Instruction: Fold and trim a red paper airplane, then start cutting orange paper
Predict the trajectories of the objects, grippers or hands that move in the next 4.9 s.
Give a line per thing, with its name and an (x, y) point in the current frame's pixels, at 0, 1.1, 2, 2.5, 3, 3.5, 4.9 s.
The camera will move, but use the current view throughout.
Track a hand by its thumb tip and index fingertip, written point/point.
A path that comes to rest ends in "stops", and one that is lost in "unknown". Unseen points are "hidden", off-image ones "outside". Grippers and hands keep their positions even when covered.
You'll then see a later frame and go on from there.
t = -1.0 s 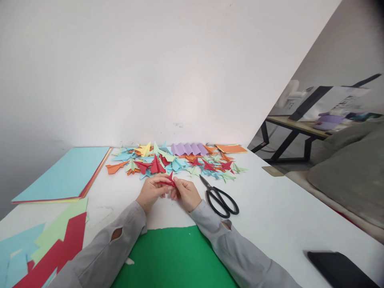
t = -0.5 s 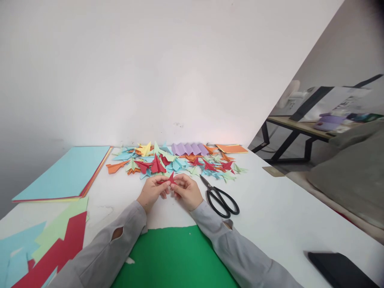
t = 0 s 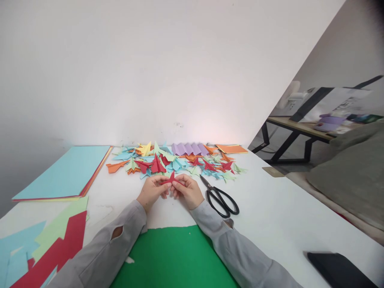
left hand: (173, 184)/(170, 181) (173, 184)/(170, 182) (171, 184)/(170, 182) (173, 185)/(170, 183) (170, 184)/(170, 181) (169, 182)/(170, 180) (166, 181)/(170, 179)

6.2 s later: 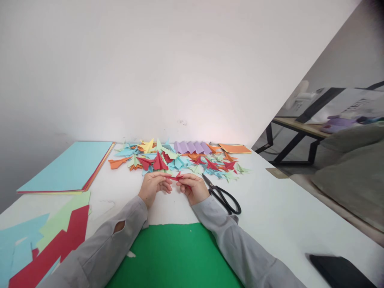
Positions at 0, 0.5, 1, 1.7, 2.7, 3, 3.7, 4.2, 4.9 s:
left hand: (168, 177)/(171, 176) (177, 181)/(178, 178) (176, 180)/(176, 184) (177, 183)/(167, 177) (176, 183)/(167, 180) (175, 181)/(166, 179) (174, 178)/(166, 172) (176, 181)/(168, 175) (173, 176)/(172, 179)
right hand: (179, 180)/(180, 177) (179, 182)/(179, 178) (176, 185)/(175, 183) (174, 185)/(176, 177) (172, 184)/(175, 188) (173, 181)/(175, 187) (174, 180)/(174, 185) (174, 179)/(175, 188) (174, 179)/(177, 189)

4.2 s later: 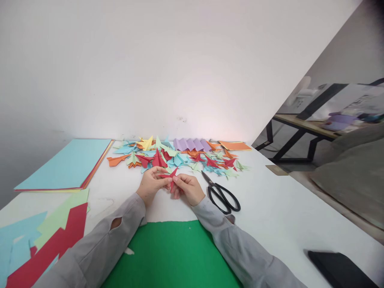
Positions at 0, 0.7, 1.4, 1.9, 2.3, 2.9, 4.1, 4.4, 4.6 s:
left hand: (175, 178)/(166, 172) (172, 174)/(171, 176) (173, 176)/(171, 178) (169, 170)/(169, 180) (168, 168)/(168, 179) (171, 169)/(169, 182) (167, 167)/(169, 180) (164, 164)/(168, 179) (173, 171)/(169, 183)

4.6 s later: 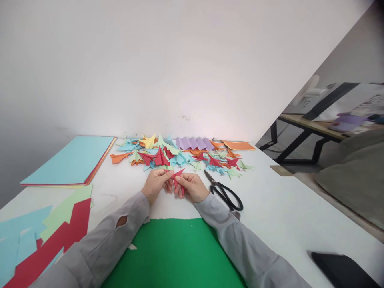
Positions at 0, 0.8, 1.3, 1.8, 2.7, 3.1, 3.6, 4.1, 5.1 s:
left hand: (176, 169)/(172, 180) (170, 166)/(173, 178) (177, 171)/(173, 180) (174, 168)/(171, 180) (171, 166)/(170, 176) (173, 171)/(170, 167) (174, 174)/(173, 174) (170, 173)/(173, 173) (173, 170)/(171, 177)

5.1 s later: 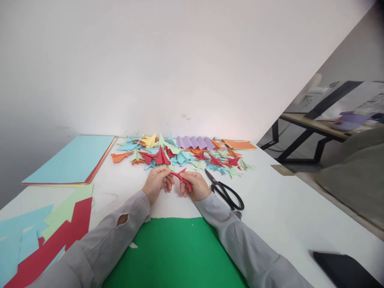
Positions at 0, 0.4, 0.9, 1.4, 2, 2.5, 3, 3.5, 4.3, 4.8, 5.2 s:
left hand: (173, 169)/(172, 176) (172, 169)/(172, 176) (171, 169)/(170, 175) (172, 167)/(169, 174) (167, 162)/(166, 174) (173, 168)/(171, 177) (169, 163)/(171, 177) (178, 172)/(173, 178) (176, 170)/(171, 176) (179, 173)/(174, 179) (181, 175)/(176, 179)

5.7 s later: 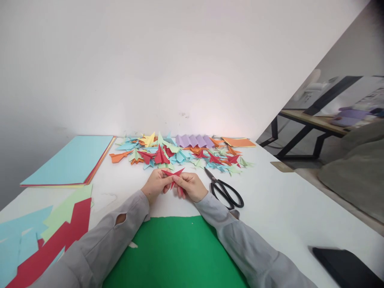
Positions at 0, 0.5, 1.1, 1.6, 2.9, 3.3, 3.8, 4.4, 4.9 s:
red paper airplane: (174, 175) (176, 176) (175, 177) (172, 172) (173, 171) (173, 170) (174, 167) (175, 174) (175, 173)
left hand: (180, 175)/(172, 180) (175, 169)/(168, 180) (173, 166)/(170, 178) (172, 165)/(168, 175) (177, 170)/(170, 179) (176, 170)/(171, 173) (171, 164)/(166, 164) (177, 172)/(169, 163) (177, 174)/(177, 168)
right hand: (173, 175)/(177, 187) (172, 175)/(174, 186) (172, 176)/(174, 188) (173, 174)/(174, 183) (175, 172)/(178, 184) (176, 172)/(176, 172) (177, 171)/(179, 171) (174, 176)/(177, 171) (176, 175)/(180, 164)

